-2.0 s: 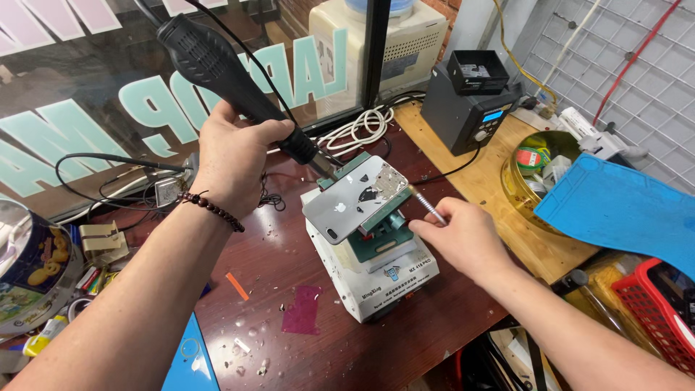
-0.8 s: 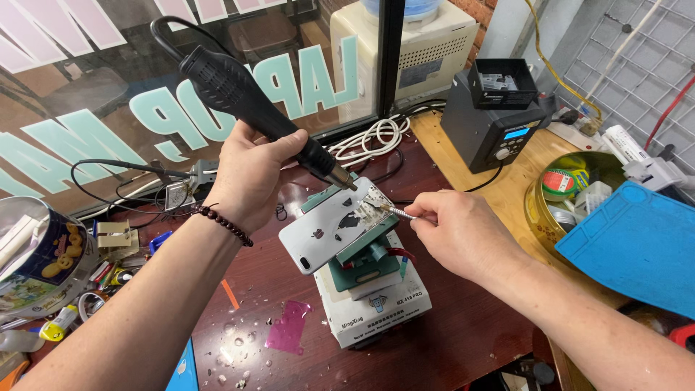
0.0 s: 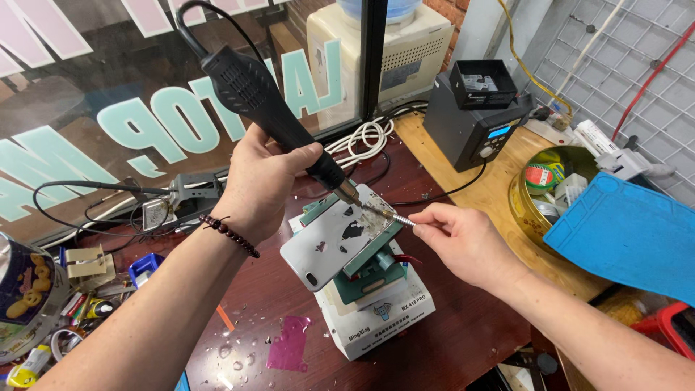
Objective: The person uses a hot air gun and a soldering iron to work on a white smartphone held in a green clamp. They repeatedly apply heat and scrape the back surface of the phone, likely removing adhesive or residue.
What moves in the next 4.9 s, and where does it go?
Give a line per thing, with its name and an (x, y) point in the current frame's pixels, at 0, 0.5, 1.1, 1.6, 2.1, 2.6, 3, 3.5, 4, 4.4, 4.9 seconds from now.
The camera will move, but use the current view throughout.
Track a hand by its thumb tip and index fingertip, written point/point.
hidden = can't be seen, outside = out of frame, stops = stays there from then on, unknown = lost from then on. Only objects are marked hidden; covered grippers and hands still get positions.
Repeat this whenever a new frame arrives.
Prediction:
black hot air gun: (276, 119) (241, 120) (251, 133) (269, 131) (269, 124) (271, 131) (278, 131) (265, 127) (267, 139) (273, 136) (237, 129)
thin metal scraping tool: (402, 219) (399, 216) (384, 216) (385, 218) (394, 215) (390, 210) (392, 212) (396, 217) (390, 216) (386, 218) (395, 217)
left hand: (316, 147)/(303, 129) (286, 135)/(270, 122) (293, 150)/(276, 139) (309, 150)/(293, 138) (307, 142)/(291, 130) (309, 149)/(292, 140) (317, 147)/(298, 134) (305, 145)/(288, 134) (305, 154)/(288, 143) (313, 153)/(296, 143) (273, 138)/(258, 130)
right hand: (418, 230)/(413, 225) (416, 220)/(409, 219) (398, 217)/(396, 221) (398, 223)/(396, 226) (411, 221)/(408, 224) (404, 215)/(402, 216) (406, 214)/(403, 218) (412, 224)/(411, 223) (402, 221)/(405, 224) (401, 223)/(400, 228) (408, 219)/(409, 223)

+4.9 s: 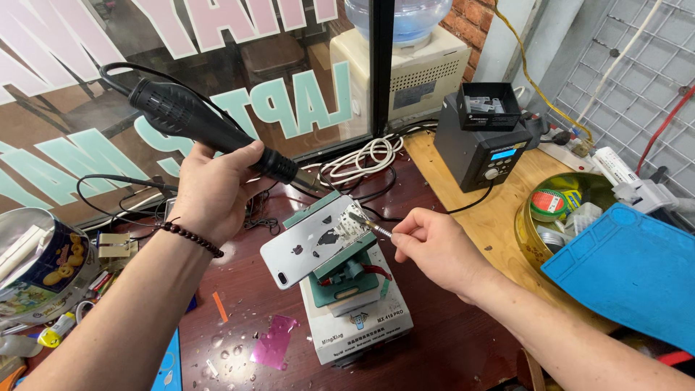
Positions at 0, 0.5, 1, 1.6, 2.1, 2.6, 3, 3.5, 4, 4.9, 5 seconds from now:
black hot air gun: (223, 135) (244, 147) (254, 148) (250, 139) (255, 146) (257, 140) (245, 150) (247, 151) (253, 148) (240, 145) (241, 144)
thin metal scraping tool: (382, 231) (375, 230) (372, 232) (379, 230) (373, 229) (390, 223) (377, 231) (377, 215) (374, 211) (378, 219) (377, 220)
left hand: (257, 145)/(245, 137) (280, 161)/(268, 152) (290, 164)/(277, 153) (285, 153)/(274, 145) (289, 162)/(278, 150) (292, 155)/(281, 148) (280, 165)/(270, 155) (283, 167)/(270, 157) (290, 167)/(275, 155) (281, 165)/(266, 151) (279, 164)/(265, 151)
right hand: (394, 235)/(396, 239) (384, 234)/(389, 239) (382, 236)/(385, 241) (393, 236)/(396, 241) (383, 235)/(390, 238) (398, 224)/(400, 229) (390, 235)/(396, 240) (391, 215)/(394, 214) (385, 211)/(389, 207) (389, 220)/(396, 223) (389, 223)/(398, 224)

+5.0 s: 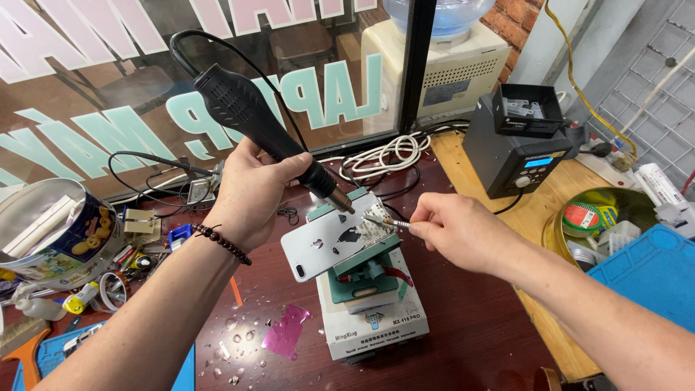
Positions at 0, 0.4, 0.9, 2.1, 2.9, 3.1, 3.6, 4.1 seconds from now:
thin metal scraping tool: (400, 224) (409, 228) (396, 242) (391, 251) (402, 250) (394, 248) (399, 241) (401, 233)
right hand: (412, 227)/(420, 230) (416, 239)/(420, 237) (410, 252)/(418, 254) (398, 260)/(403, 269) (415, 259)/(419, 260) (409, 254)/(409, 257) (409, 251)/(412, 252) (412, 242)/(412, 247)

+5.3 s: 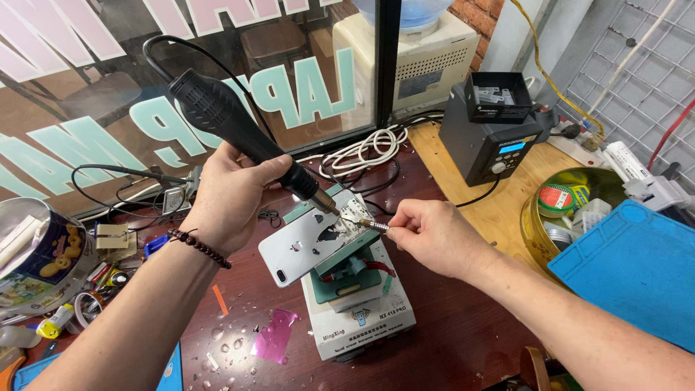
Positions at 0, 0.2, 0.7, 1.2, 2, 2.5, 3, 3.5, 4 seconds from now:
black hot air gun: (249, 140) (247, 139) (213, 130) (242, 135) (254, 133) (230, 142) (237, 144) (240, 141) (227, 139)
left hand: (284, 159)/(273, 146) (283, 158)/(272, 146) (251, 141)/(242, 132) (276, 151)/(267, 141) (287, 150)/(277, 143) (267, 156)/(261, 150) (272, 161)/(264, 154) (276, 162)/(265, 152) (266, 157)/(259, 151)
right hand: (388, 233)/(394, 235) (384, 237)/(386, 243) (393, 237)/(398, 237) (387, 241)/(390, 245) (400, 223)/(404, 224) (395, 244)/(402, 247) (384, 240)/(401, 246) (385, 237)/(403, 241) (390, 238)/(404, 245)

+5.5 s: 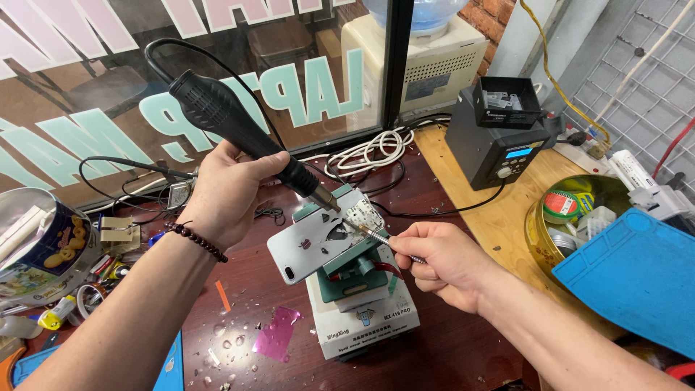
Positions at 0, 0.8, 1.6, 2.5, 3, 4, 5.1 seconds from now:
black hot air gun: (249, 138) (244, 135) (158, 163) (160, 180) (151, 188) (267, 122) (255, 121)
thin metal scraping tool: (380, 239) (375, 241) (398, 182) (393, 190) (408, 193) (395, 217) (395, 215)
left hand: (282, 155)/(274, 147) (276, 148)/(269, 140) (191, 175)/(186, 169) (189, 195)/(184, 188) (177, 204)/(174, 196) (301, 144)/(292, 133) (287, 140)/(281, 131)
right hand: (398, 242)/(401, 246) (387, 249)/(396, 257) (397, 193)/(397, 211) (395, 204)/(385, 212) (405, 204)/(400, 219) (406, 226)/(412, 225) (409, 221)/(409, 224)

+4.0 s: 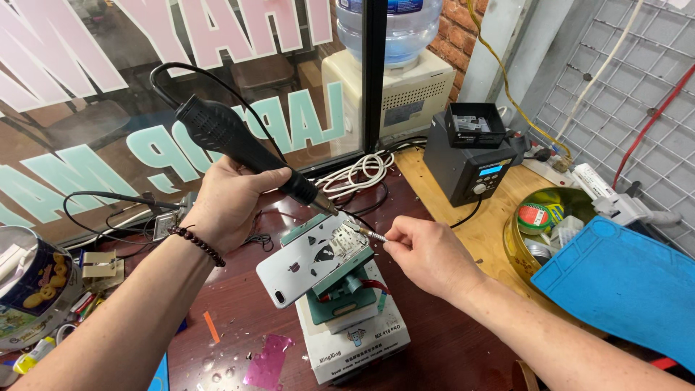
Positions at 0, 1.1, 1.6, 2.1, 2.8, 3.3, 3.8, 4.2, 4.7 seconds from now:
black hot air gun: (251, 153) (240, 153) (171, 165) (238, 154) (238, 151) (139, 139) (241, 158) (245, 161) (231, 149)
left hand: (284, 172)/(274, 162) (270, 169)/(264, 161) (195, 174)/(194, 172) (269, 170)/(262, 164) (267, 166)/(262, 160) (167, 145)/(172, 146) (268, 172)/(264, 168) (272, 174)/(265, 171) (257, 161)/(253, 159)
right hand: (386, 244)/(393, 243) (390, 239)/(390, 242) (387, 247)/(391, 248) (381, 248)/(387, 247) (387, 233)/(390, 241) (382, 246)/(388, 247) (377, 243)/(385, 245) (377, 244)/(386, 247) (380, 252)/(384, 259)

